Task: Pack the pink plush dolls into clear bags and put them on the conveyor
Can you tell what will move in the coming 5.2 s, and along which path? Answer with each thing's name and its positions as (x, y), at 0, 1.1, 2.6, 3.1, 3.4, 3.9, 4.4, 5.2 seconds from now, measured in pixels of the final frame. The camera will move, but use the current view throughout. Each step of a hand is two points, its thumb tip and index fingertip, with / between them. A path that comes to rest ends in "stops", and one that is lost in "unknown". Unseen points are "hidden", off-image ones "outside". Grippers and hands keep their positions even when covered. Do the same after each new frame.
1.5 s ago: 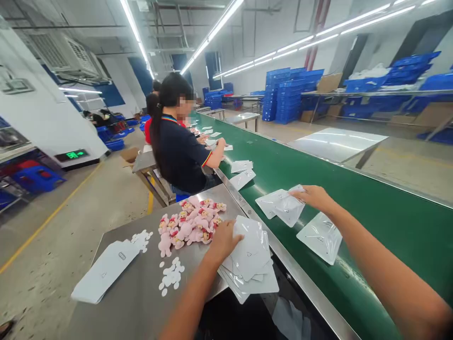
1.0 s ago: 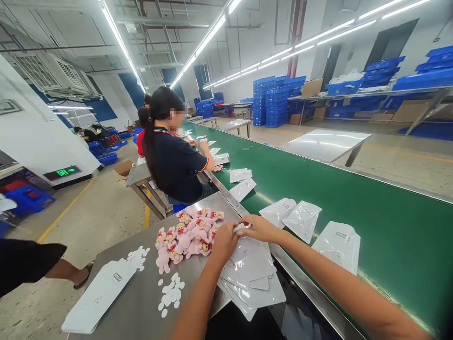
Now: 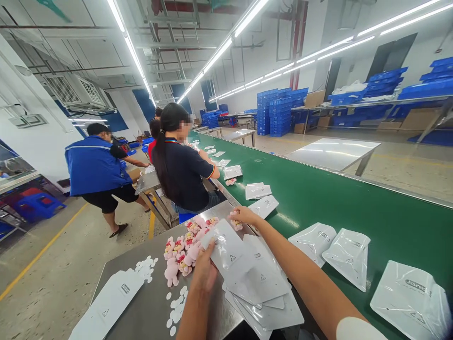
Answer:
clear bag with white backing: (226, 250) (272, 255) (327, 266) (327, 266) (327, 266) (327, 266) (327, 266) hidden
clear bag with white backing: (262, 272) (262, 272) (247, 246) (249, 243) (265, 260) (280, 220) (307, 224) (307, 224)
pink plush doll: (231, 181) (231, 181) (231, 181) (243, 216) hidden hidden hidden hidden
clear bag with white backing: hidden hidden hidden (263, 275) (263, 275) (260, 263) (268, 265) (239, 240)
pink plush doll: hidden hidden (226, 183) (226, 183) (226, 183) (226, 183) (226, 183) (241, 197)
left hand: (214, 239)/(215, 233) (282, 265)/(279, 257) (239, 233)/(242, 231) (256, 242)/(253, 239) (275, 253)/(271, 242) (251, 240)/(248, 230) (252, 240)/(252, 234) (245, 237)/(245, 237)
right hand: (227, 218)/(235, 218) (269, 262)/(270, 262) (253, 194)/(254, 202) (252, 204)/(253, 209) (263, 236)/(266, 244) (285, 201)/(291, 210) (260, 234)/(256, 229) (241, 191)/(243, 193)

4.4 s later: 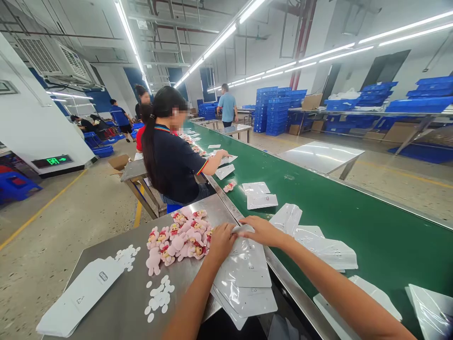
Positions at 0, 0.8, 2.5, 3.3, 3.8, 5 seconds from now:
clear bag with white backing: (249, 259) (223, 234) (259, 204) (269, 223) stops
clear bag with white backing: (255, 189) (255, 189) (294, 195) (178, 253) (199, 244) (338, 236)
pink plush doll: hidden hidden hidden (201, 217) (209, 204) hidden
clear bag with white backing: hidden hidden hidden (241, 262) (241, 262) (255, 255)
left hand: (236, 235)/(238, 229) (229, 231)/(230, 231) (259, 190)/(249, 183) (180, 243)/(180, 239) (212, 247)/(210, 245) (246, 243)/(243, 235)
right hand: (244, 229)/(242, 224) (231, 186)/(232, 188) (299, 193)/(300, 192) (200, 211)/(198, 207) (206, 210)/(208, 204) (340, 213)/(349, 218)

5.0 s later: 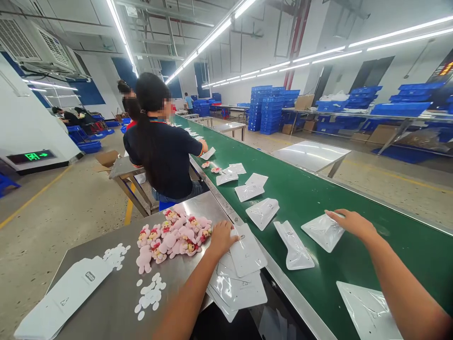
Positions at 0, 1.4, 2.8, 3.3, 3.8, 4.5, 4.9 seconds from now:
clear bag with white backing: (323, 230) (365, 263) (365, 263) hidden hidden hidden hidden
clear bag with white backing: (246, 250) (218, 250) hidden (304, 237) hidden hidden hidden
clear bag with white backing: (249, 192) (249, 192) (269, 212) (280, 196) (230, 208) (262, 227) (289, 227)
pink plush doll: (216, 170) (216, 170) (216, 170) (216, 170) (244, 195) (277, 212) (268, 214)
left hand: (238, 239)/(236, 232) (222, 246)/(219, 237) (270, 202)/(269, 203) (284, 210)/(275, 187) (224, 202)/(225, 203) (253, 229)/(250, 229) (260, 230)/(257, 223)
right hand: (327, 209)/(334, 214) (210, 223)/(217, 219) unknown

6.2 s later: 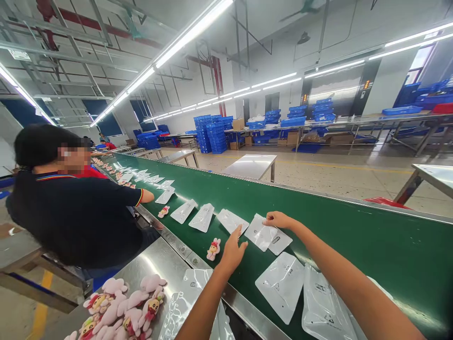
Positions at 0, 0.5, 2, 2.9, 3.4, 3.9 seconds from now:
clear bag with white backing: (268, 235) (244, 247) (239, 279) (273, 249) (278, 255) (278, 255)
pink plush doll: (213, 248) hidden (246, 263) hidden hidden hidden
clear bag with white backing: hidden hidden (334, 270) (301, 296) (284, 310) (187, 304)
left hand: (244, 241)/(239, 223) (232, 256)/(238, 235) (247, 287)/(244, 279) (275, 239)/(262, 221) (254, 254)/(281, 272) (170, 285)/(193, 269)
right hand: (262, 225)/(269, 225) (246, 236)/(251, 241) (245, 257)/(251, 262) unknown

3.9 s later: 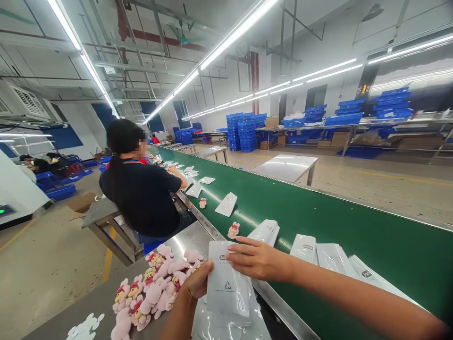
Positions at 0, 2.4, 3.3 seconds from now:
clear bag with white backing: (228, 279) (286, 240) (286, 240)
clear bag with white backing: hidden (226, 284) (224, 264)
pink plush doll: (202, 202) (202, 202) (229, 226)
left hand: (214, 260)/(230, 253) (212, 253)/(211, 243) (225, 248)/(226, 249)
right hand: (242, 268)/(233, 270) (233, 261)/(237, 252) (225, 213)/(227, 218)

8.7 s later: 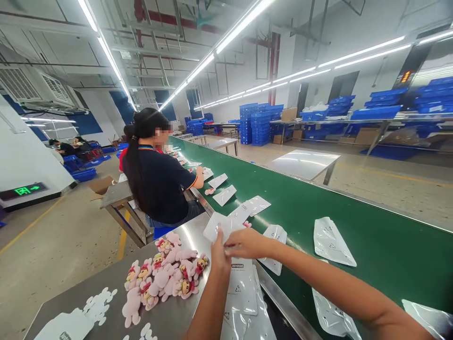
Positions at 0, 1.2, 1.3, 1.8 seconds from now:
clear bag with white backing: hidden (250, 250) (251, 256) (268, 243)
clear bag with white backing: (224, 195) (224, 195) (224, 195) (248, 216)
right hand: (233, 241)/(235, 242) (254, 250)/(252, 252) (256, 247)/(250, 251) (286, 238)/(279, 226)

